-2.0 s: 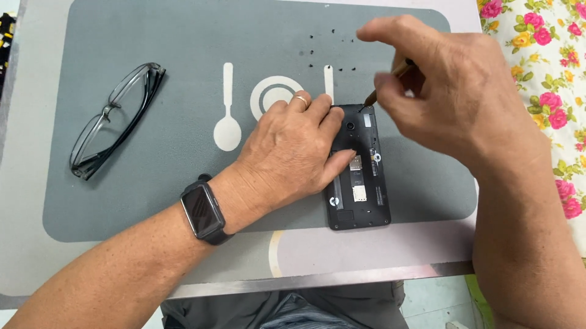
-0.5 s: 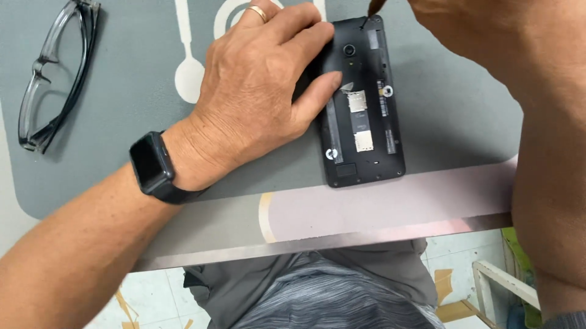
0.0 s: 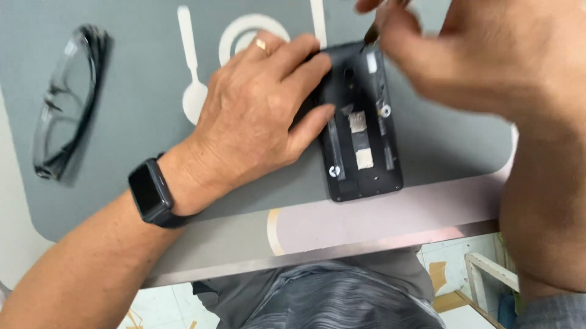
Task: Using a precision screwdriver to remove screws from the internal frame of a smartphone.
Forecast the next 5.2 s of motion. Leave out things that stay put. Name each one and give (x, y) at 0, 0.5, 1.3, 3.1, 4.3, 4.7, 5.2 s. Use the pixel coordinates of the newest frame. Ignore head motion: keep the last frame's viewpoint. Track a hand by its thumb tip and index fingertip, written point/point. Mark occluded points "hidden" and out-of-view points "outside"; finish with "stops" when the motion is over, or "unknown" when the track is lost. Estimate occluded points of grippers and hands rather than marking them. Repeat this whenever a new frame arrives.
left hand: (329, 106)/(323, 62) (321, 97)/(317, 57) (314, 89)/(314, 59) stops

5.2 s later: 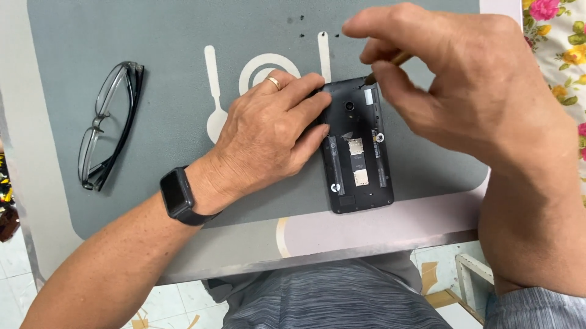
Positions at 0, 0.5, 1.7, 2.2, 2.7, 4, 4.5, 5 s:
brass precision screwdriver: (398, 59) (407, 50) (400, 61) (406, 53) (411, 47) (412, 50) (407, 48) (403, 46)
left hand: (324, 123)/(325, 97) (324, 124)/(325, 96) (323, 124)/(326, 98) (323, 123)/(324, 99) (325, 123)/(326, 96) (348, 161)/(350, 147) stops
right hand: (397, 55)/(357, 27) (380, 40)/(374, 17) (398, 63)/(354, 32) unknown

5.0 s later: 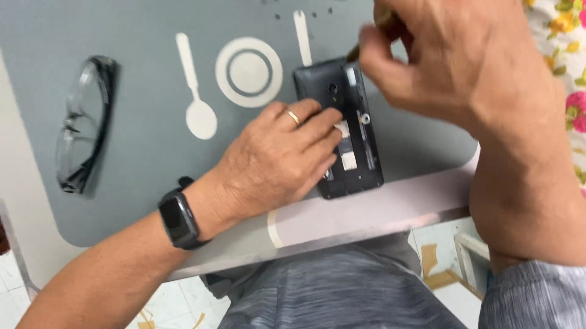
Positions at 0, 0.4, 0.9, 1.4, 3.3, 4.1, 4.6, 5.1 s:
brass precision screwdriver: (382, 22) (382, 27) (386, 22) (387, 26) hidden hidden (401, 13) (390, 19)
left hand: (335, 150)/(338, 128) (335, 152)/(337, 130) (334, 152)/(334, 133) (334, 149)/(333, 131) (295, 121)/(291, 104) (302, 114)/(296, 108) (300, 111)/(295, 108) (300, 116)/(296, 103)
right hand: (378, 25)/(401, 36) (383, 28)/outside (377, 19)/outside (361, 22)/outside unknown

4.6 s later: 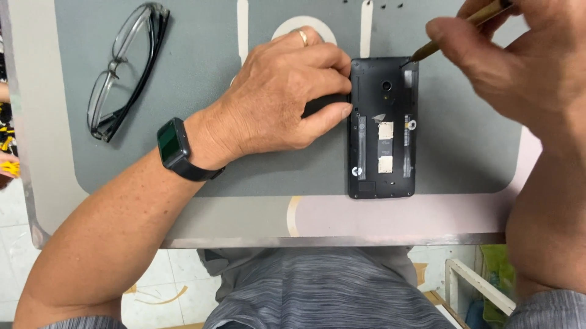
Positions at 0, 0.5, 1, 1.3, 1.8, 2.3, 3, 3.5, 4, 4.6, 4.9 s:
brass precision screwdriver: (474, 20) (470, 23) outside outside outside outside (480, 129) (446, 184) (437, 191) (432, 192) (428, 193)
left hand: (349, 102)/(343, 98) (347, 107)/(345, 92) (346, 105)/(344, 100) (347, 109)/(339, 98) (346, 112)/(339, 96) (337, 95)/(340, 95) (315, 55)/(312, 81) (321, 59)/(302, 82) (323, 60)/(316, 83) (327, 61)/(293, 83) (327, 63)/(300, 84)
right hand: (434, 21)/(464, 16) (448, 23)/outside outside outside outside outside (500, 112)/(551, 71) (455, 171)/(490, 142) (446, 180)/(479, 150) (440, 179)/(472, 156) (436, 177)/(464, 159)

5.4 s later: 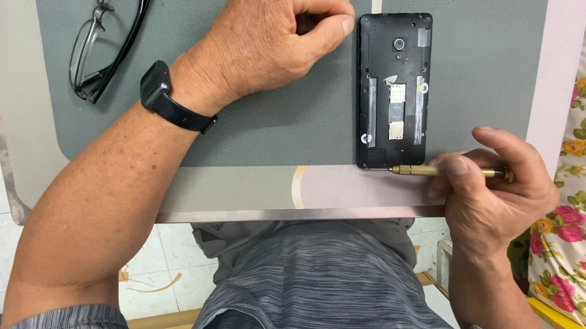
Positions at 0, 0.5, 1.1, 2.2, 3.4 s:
brass precision screwdriver: (440, 171) (440, 170) (443, 179) (438, 183) (432, 193)
left hand: (342, 21)/(317, 47) (342, 22)/(316, 48) (342, 23)/(319, 48) (344, 25)/(326, 49) (341, 26)/(328, 49)
right hand: (455, 148)/(476, 136) (455, 146)/(472, 134) (458, 164)/(490, 150) (450, 174)/(486, 164) (444, 195)/(489, 193)

